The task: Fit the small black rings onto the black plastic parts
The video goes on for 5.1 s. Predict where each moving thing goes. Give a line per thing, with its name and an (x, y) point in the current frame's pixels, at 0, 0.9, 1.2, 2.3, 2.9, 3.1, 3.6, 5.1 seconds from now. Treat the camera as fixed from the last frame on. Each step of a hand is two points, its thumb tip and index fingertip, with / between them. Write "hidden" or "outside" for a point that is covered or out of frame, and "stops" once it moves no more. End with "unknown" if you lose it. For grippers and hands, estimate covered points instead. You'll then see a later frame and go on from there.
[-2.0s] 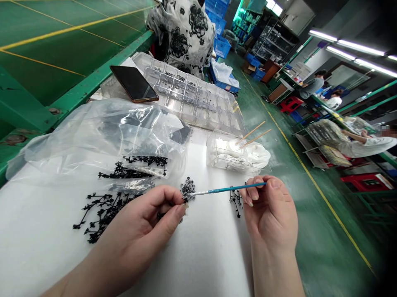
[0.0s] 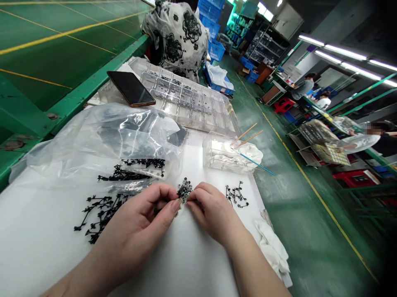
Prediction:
black plastic rod part: (178, 199) (189, 208) (190, 208) (240, 194) hidden hidden hidden hidden
left hand: (180, 199)/(179, 206) (187, 209)/(190, 222) (188, 210)/(190, 223) (178, 199)/(184, 202) (178, 197)/(181, 197) (180, 201)/(179, 205) (185, 214)/(185, 220) (186, 194)/(191, 205)
right hand: (190, 202)/(188, 204) (196, 209)/(194, 206) (193, 211)/(189, 206) (240, 189)/(245, 199) (187, 212)/(187, 203) (182, 216)/(179, 216) (169, 233)/(183, 222) (201, 209)/(195, 206)

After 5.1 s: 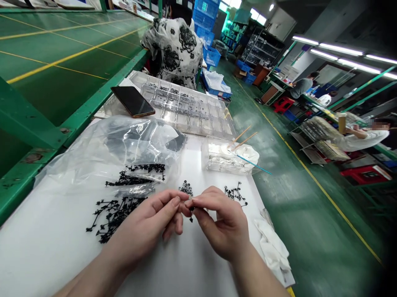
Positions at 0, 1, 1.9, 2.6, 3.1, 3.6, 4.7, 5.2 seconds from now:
thin blue brush: (251, 163) (251, 163) (251, 163) (251, 163) (254, 160) (251, 161) (217, 187) (230, 178)
black plastic rod part: (191, 214) (189, 216) (189, 217) (184, 208) (184, 208) (184, 208) (178, 200) (181, 199)
left hand: (184, 195)/(189, 206) (189, 213)/(191, 221) (190, 215)/(193, 225) (184, 206)/(181, 213) (184, 205)/(183, 212) (184, 208)/(182, 214) (176, 201)/(178, 209) (176, 201)/(179, 207)
right hand: (197, 208)/(190, 204) (193, 219)/(192, 207) (191, 221)/(188, 214) (281, 170)/(285, 175) (278, 164)/(273, 169) (275, 164)/(271, 166) (253, 179)/(251, 181) (264, 172)/(262, 174)

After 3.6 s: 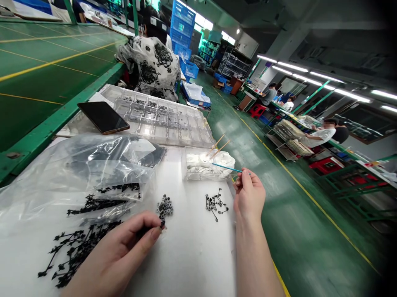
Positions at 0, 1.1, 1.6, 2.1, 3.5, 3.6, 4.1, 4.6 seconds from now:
thin blue brush: (226, 167) (189, 200) (202, 188) (226, 168) (210, 174) stops
black plastic rod part: (161, 225) (153, 219) (156, 216) hidden (163, 225) stops
left hand: (160, 226)/(160, 232) (150, 220)/(153, 229) (150, 220)/(155, 226) unknown
right hand: (245, 168)/(244, 170) (223, 186)/(223, 188) (233, 179)/(233, 180) (247, 169)/(246, 174) (166, 227)/(162, 220) (165, 227)/(161, 220) (163, 232)/(160, 227) (166, 231)/(170, 229)

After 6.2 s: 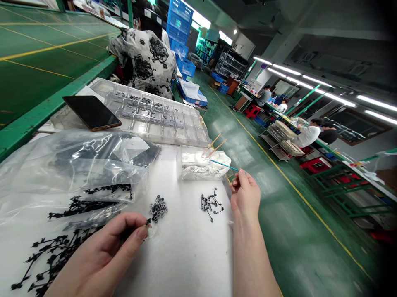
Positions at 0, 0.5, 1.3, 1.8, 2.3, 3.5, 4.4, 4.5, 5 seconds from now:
thin blue brush: (223, 165) (193, 194) (186, 201) (214, 178) (221, 167) stops
black plastic rod part: (147, 223) (143, 220) (143, 221) (145, 221) hidden (154, 227) (156, 231) (157, 232) (154, 235)
small black ring: hidden hidden hidden hidden hidden (164, 220) (158, 230) (159, 230) hidden
left hand: (144, 226)/(142, 231) (137, 221)/(141, 229) (140, 223)/(144, 231) (140, 225)/(143, 230) unknown
right hand: (239, 169)/(240, 173) (225, 184)/(223, 189) (217, 186)/(215, 196) (236, 176)/(236, 183) (239, 168)/(239, 177) (165, 223)/(164, 216) (154, 238)/(155, 226) (153, 239)/(154, 226) (153, 244)/(164, 240)

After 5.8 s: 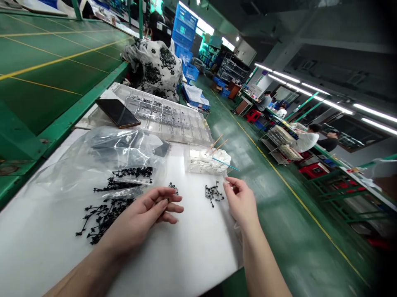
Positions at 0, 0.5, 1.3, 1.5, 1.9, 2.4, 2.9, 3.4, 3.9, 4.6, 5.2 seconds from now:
black plastic rod part: hidden (167, 204) (170, 197) (177, 190) (172, 197) (168, 201) (168, 202) (174, 201) (164, 194) stops
left hand: (172, 196)/(175, 195) (171, 195)/(174, 190) (170, 196)/(173, 190) (162, 191)/(165, 189) (165, 193)/(170, 192) (167, 196)/(165, 201) (166, 202)/(166, 205) (174, 199)/(174, 209) (166, 191)/(162, 198) stops
right hand: (220, 183)/(220, 183) (173, 202)/(164, 198) (180, 195)/(177, 195) (182, 193)/(183, 193) (176, 203)/(176, 203) (171, 206)/(171, 204) (171, 205)/(169, 200) (172, 202)/(170, 196) (249, 161)/(249, 167) (241, 163)/(240, 166) (243, 164)/(241, 165)

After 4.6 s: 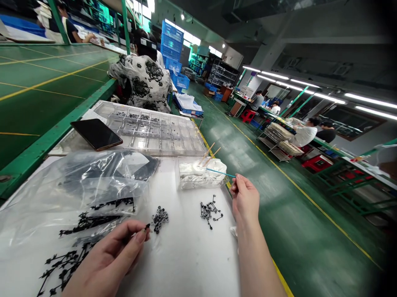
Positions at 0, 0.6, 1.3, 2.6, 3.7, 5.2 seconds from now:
thin blue brush: (220, 172) (222, 172) (226, 172) (187, 211) (218, 174) (198, 184)
black plastic rod part: (146, 228) (147, 229) (147, 230) (148, 233) hidden (158, 239)
left hand: (147, 228)/(143, 232) (147, 230)/(144, 233) (146, 233)/(142, 234) (144, 234)/(150, 242) unknown
right hand: (236, 174)/(236, 177) (239, 175)/(238, 175) (243, 175)/(243, 177) (218, 193)/(217, 197) (237, 174)/(237, 177) (164, 240)/(162, 234)

